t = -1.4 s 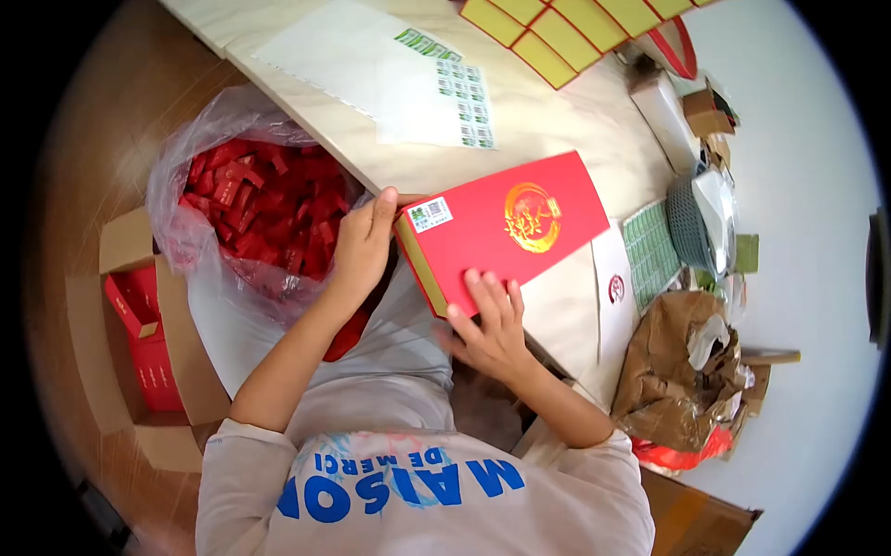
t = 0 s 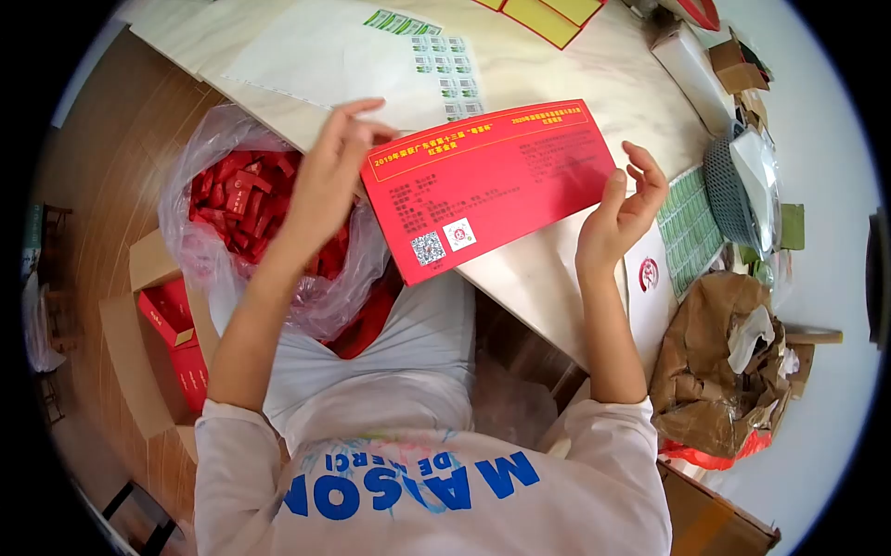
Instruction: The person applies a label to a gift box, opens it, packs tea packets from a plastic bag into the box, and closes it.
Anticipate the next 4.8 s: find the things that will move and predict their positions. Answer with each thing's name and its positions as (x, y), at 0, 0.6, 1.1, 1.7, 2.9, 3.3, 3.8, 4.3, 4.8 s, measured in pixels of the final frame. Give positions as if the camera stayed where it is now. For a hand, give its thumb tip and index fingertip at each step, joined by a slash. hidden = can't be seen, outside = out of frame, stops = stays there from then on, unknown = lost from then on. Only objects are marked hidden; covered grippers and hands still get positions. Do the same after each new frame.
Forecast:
white backing sheet with green labels: (327, 53) (327, 53) (326, 66) (317, 60) (211, 26) (270, 241) (310, 298) (301, 337) (391, 399)
green and white label: hidden hidden hidden hidden hidden hidden (380, 320) (377, 363) (376, 394)
left hand: (366, 126)/(380, 108) (313, 54)/(271, 39) (304, 55)/(280, 39) (265, 43)/(267, 36) (174, 89)/(186, 79) (170, 250)/(178, 243) (228, 310)/(213, 267) (345, 375)/(338, 361) (359, 357)/(357, 356)
right hand: (617, 169)/(636, 151) (582, 184)/(569, 164) (581, 186)/(565, 167) (580, 188)/(564, 171) (580, 184)/(593, 160) (569, 183)/(560, 175) (401, 324)/(403, 255) (385, 378)/(348, 338) (389, 376)/(363, 356)

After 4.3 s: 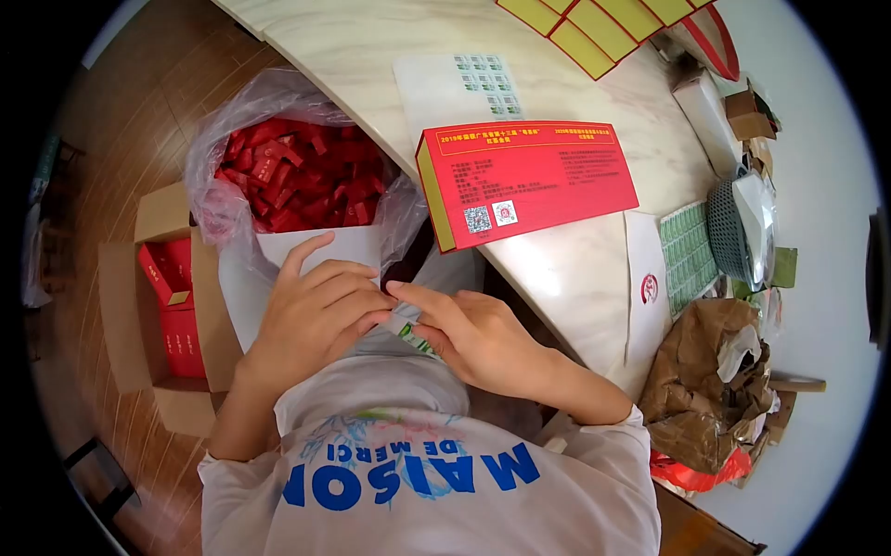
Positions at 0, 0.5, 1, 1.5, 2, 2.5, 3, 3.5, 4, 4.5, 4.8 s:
white backing sheet with green labels: (348, 278) (425, 353) (418, 349) (404, 341) (389, 319) (430, 292) (484, 273) (489, 266) stops
green and white label: (426, 307) (415, 343) (420, 343) (424, 339) (433, 306) (490, 271) (542, 206) stops
left hand: (383, 323)/(380, 306) (403, 305)/(395, 309) (410, 315)/(414, 313) (412, 314)/(422, 289) (412, 297)/(421, 273) (414, 289)/(407, 292) (489, 296)/(480, 284) (491, 289)/(482, 276) stops
right hand: (423, 331)/(404, 279) (432, 325)/(416, 297) (435, 322)/(423, 294) (431, 334)/(421, 300) (443, 326)/(434, 305) (520, 266)/(530, 250) (547, 205)/(563, 194) (540, 207)/(559, 195) stops

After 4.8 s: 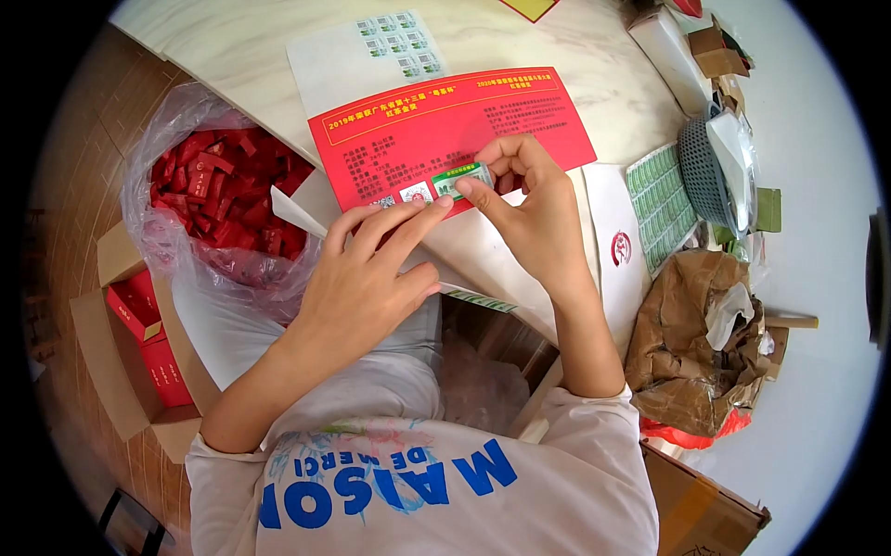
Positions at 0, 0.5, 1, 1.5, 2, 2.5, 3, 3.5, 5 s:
red gift box with stickers: (451, 140) (451, 140) (451, 140) (447, 145) (445, 141) (453, 141) (453, 147) (363, 178) hidden
white backing sheet with green labels: (418, 268) (419, 268) (411, 264) (423, 267) (205, 5) (377, 9) (459, 30) stops
green and white label: (461, 181) (460, 181) (457, 183) (459, 183) (458, 184) (456, 186) (455, 187) (366, 231) hidden
left hand: (425, 293)/(409, 283) (427, 294)/(406, 287) (427, 292)/(413, 279) (473, 336)/(467, 319) unknown

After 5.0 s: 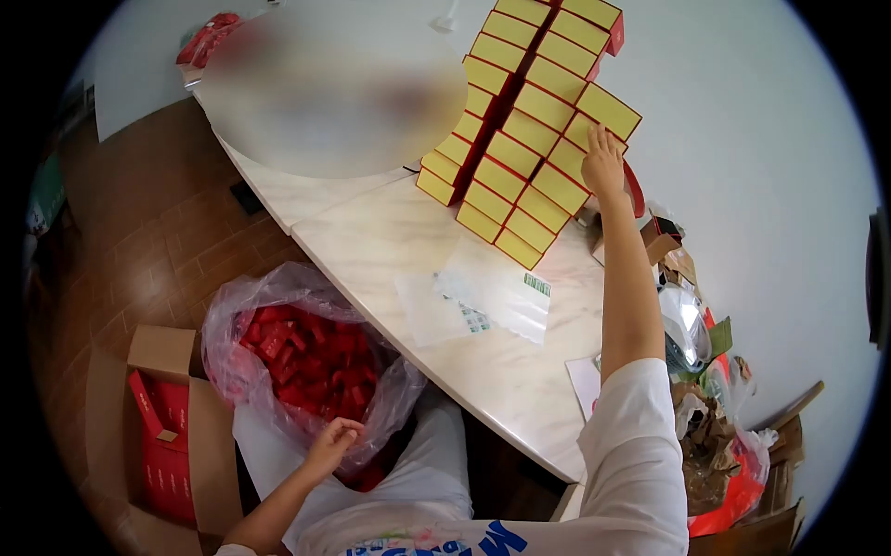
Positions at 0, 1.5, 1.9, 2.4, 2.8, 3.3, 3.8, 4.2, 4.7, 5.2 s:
red gift box with stickers: (608, 111) (370, 198) (370, 198) hidden hidden hidden hidden hidden hidden hidden
red gift box with gold lining: (153, 407) (157, 425) (157, 415) (141, 395) (335, 343) (505, 375) (543, 387) (529, 359) (513, 358) (503, 352)
left hand: (355, 432)/(361, 429) (166, 427)/(146, 441) (149, 429)/(144, 447) (125, 434)/(126, 428) (226, 341)/(247, 336) (447, 330)/(452, 335) (483, 343)/(480, 323) (501, 309)/(491, 315) (420, 333)/(422, 326) (322, 456)/(317, 456)
right hand: (591, 157)/(593, 127) (374, 438)/(367, 435) (380, 443)/(375, 439) (385, 444)/(373, 437) (493, 393)/(512, 365) (578, 392)/(577, 387) (636, 379)/(633, 371) (584, 377)/(595, 362) (539, 397)/(540, 382) (315, 408)/(318, 390)

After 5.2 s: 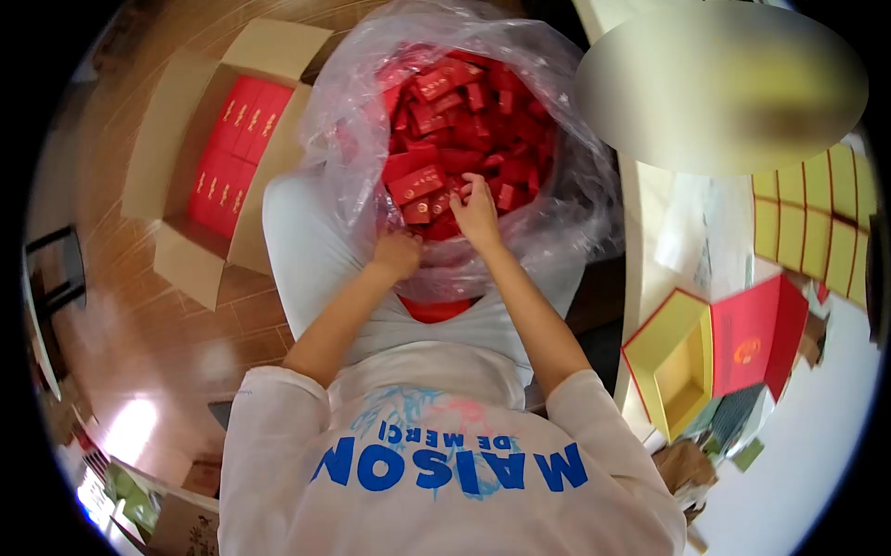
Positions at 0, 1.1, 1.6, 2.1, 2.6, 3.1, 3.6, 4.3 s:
bunch of red tea packets: (420, 195) (455, 228) (411, 205) (427, 235) (414, 247) (404, 231) (420, 226) (420, 229)
left hand: (420, 252)/(413, 245) (448, 217)/(441, 180) (433, 206)/(405, 167) (444, 241)/(425, 194) (432, 241)/(413, 218) (412, 211)/(405, 212) (431, 214)/(423, 203) (439, 231)/(404, 193)
right hand: (451, 197)/(468, 176) (474, 230)/(464, 225) (499, 242)/(487, 241) (454, 233)/(457, 227) (439, 202)/(443, 187) (451, 227)/(446, 215) (438, 252)/(430, 243) (439, 192)/(443, 190)

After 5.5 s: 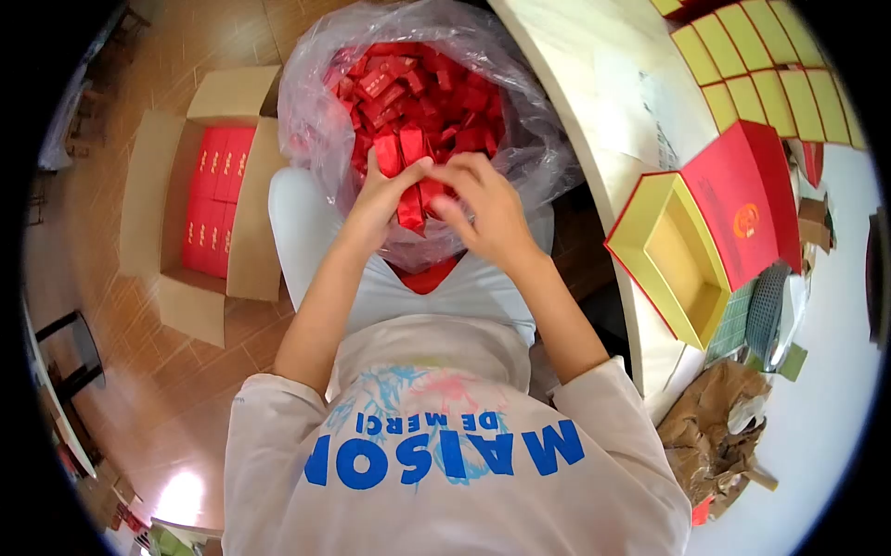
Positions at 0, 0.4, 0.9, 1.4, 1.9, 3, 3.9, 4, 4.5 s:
bunch of red tea packets: (405, 174) (510, 160) (720, 249) (679, 263) (659, 265) (670, 232) stops
red tea packet: hidden hidden hidden hidden hidden hidden (448, 184) (419, 199) (375, 184)
left hand: (429, 162)/(405, 142) (553, 157)/(503, 89) (733, 259)/(746, 199) (718, 224)/(694, 208) (695, 217)/(702, 206) (469, 185)/(476, 179) (390, 175)/(397, 174) (403, 179)/(410, 179) (392, 172)/(376, 173)
right hand: (443, 195)/(441, 173) (583, 255)/(597, 254) (759, 258)/(762, 222) (721, 243)/(703, 226) (683, 239)/(699, 237) (530, 162)/(537, 155) (461, 170)/(454, 160) (432, 182)/(423, 174) (453, 189)/(444, 177)

